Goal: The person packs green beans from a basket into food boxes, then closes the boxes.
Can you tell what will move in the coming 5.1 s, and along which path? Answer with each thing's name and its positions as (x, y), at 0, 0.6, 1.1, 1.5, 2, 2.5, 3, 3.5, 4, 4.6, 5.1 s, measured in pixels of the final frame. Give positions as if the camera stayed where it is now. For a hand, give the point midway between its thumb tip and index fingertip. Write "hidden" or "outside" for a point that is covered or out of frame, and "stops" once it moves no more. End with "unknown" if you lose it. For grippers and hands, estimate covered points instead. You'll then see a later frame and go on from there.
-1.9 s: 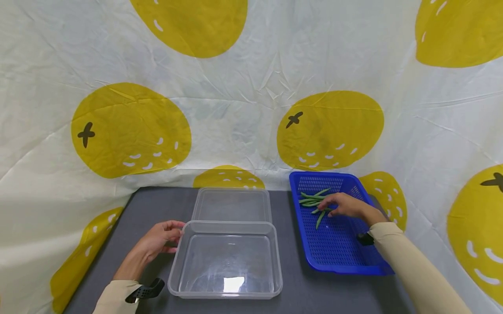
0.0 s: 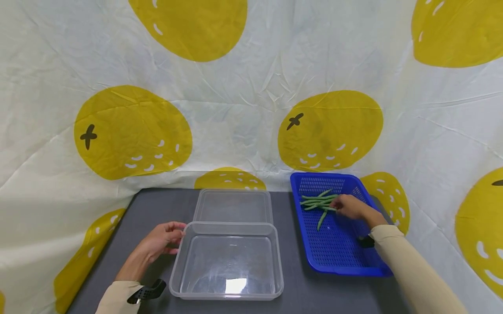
green bean: (333, 209) (340, 207) (337, 213) (340, 208) (339, 203) (333, 199) (327, 199) (320, 202) (307, 208) (295, 217) (284, 222)
right hand: (340, 211) (346, 210) (337, 217) (342, 209) (342, 203) (339, 200) (335, 200) (327, 203) (314, 212) (301, 220) (290, 226)

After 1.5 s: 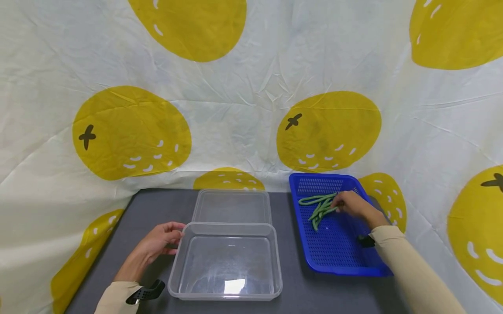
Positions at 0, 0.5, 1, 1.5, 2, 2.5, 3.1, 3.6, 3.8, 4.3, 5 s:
green bean: (338, 208) (337, 203) (331, 199) (325, 199) (318, 201) (305, 208) (294, 217) (283, 222) (277, 226) (267, 234) (250, 253)
right hand: (340, 209) (340, 203) (337, 200) (333, 200) (326, 203) (312, 212) (300, 220) (289, 225) (283, 228) (272, 237) (257, 257)

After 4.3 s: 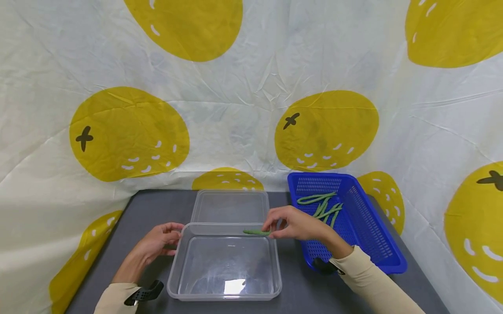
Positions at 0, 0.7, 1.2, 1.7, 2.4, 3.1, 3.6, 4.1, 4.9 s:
green bean: (266, 234) (248, 253) (241, 272) stops
right hand: (271, 237) (256, 257) (251, 259) (267, 244) (295, 222) (317, 217) (327, 219) (334, 223) (338, 225)

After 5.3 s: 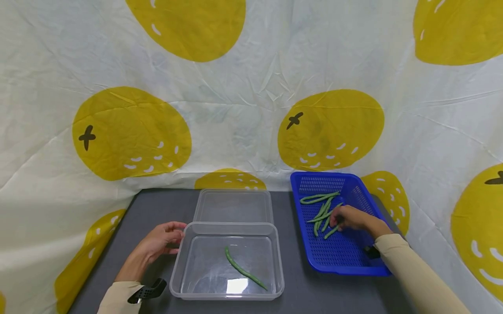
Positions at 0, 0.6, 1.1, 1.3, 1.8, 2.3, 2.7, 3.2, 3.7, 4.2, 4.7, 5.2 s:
green bean: (339, 227) (337, 226) (330, 216) (329, 214) (320, 214) (309, 216) (299, 218) (283, 224) (264, 234) (249, 242) (245, 285) (245, 285)
right hand: (341, 229) (339, 227) (333, 217) (332, 215) (324, 215) (312, 218) (301, 221) (283, 228) (266, 238) (251, 246) (248, 246) (275, 233)

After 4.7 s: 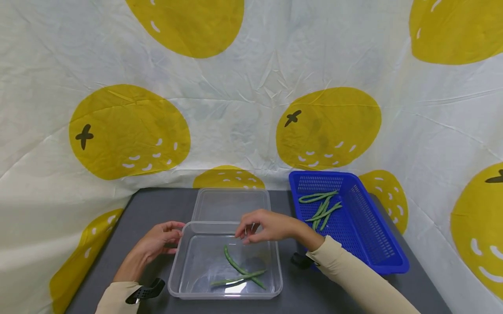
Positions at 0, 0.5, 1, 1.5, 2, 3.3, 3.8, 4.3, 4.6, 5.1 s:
right hand: (245, 243) (273, 230) (295, 222) (308, 218) (315, 215) (333, 221) (333, 223) (333, 221) (332, 218) (327, 214)

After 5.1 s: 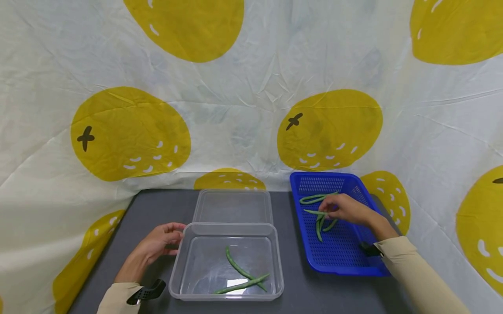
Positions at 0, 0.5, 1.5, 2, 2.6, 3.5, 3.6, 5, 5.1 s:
green bean: (325, 214) (313, 213) (283, 222) (266, 226) (246, 238) (238, 263) stops
right hand: (328, 216) (314, 216) (283, 226) (265, 231) (248, 243) (270, 229) (276, 226) (324, 214) (327, 214)

